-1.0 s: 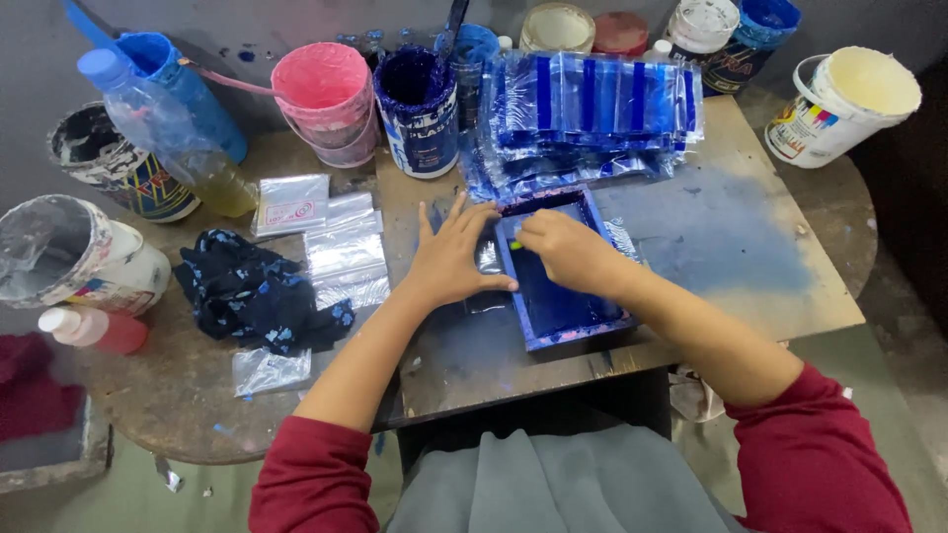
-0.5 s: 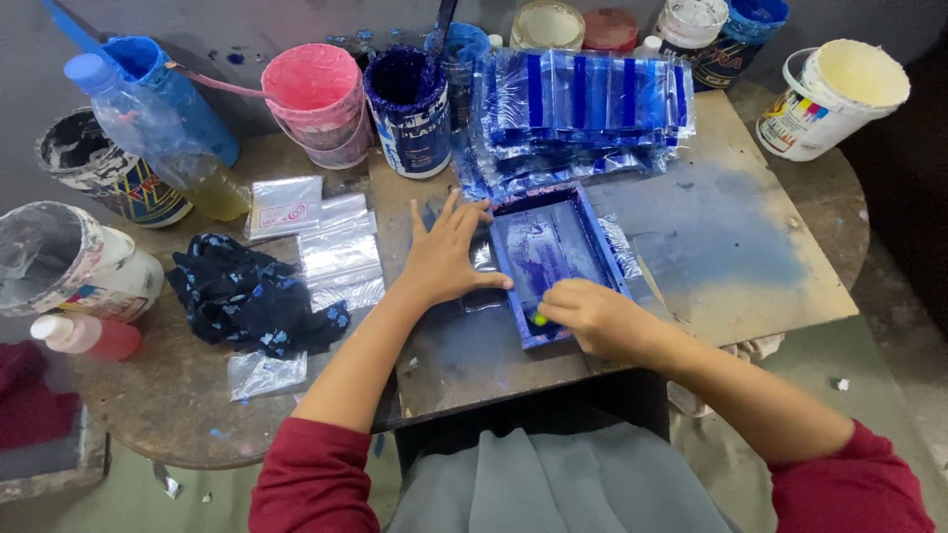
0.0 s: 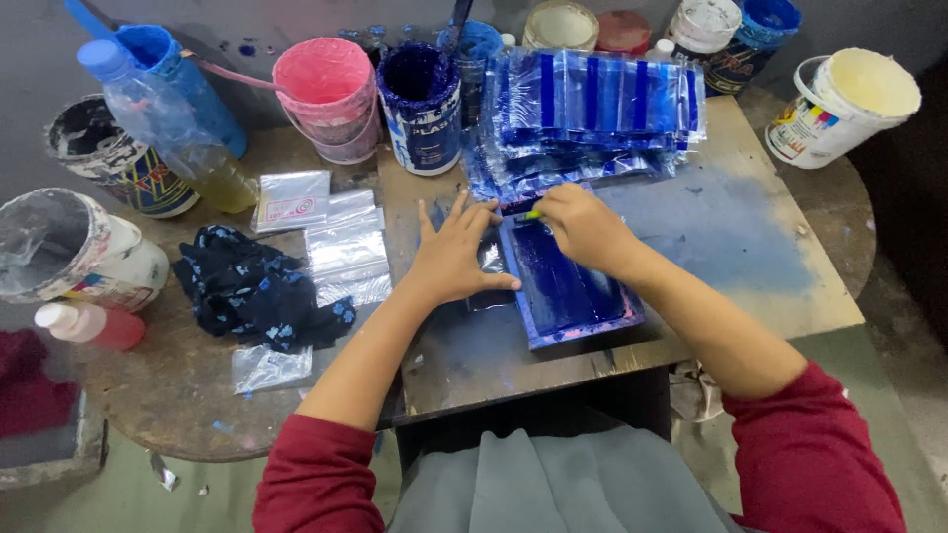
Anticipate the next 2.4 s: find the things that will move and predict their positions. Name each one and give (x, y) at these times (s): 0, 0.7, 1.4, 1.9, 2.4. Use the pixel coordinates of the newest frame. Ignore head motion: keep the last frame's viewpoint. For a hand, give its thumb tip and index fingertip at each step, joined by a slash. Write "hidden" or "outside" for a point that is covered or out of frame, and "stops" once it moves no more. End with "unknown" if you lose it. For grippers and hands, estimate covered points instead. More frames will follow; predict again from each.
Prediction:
small squeegee with yellow-green handle: (532, 216) (557, 312) (552, 207) (583, 314) (569, 202)
right hand: (543, 215)/(538, 217) (574, 306)/(555, 306) (564, 201)/(559, 203) (600, 306)/(581, 308) (574, 198)/(573, 200)

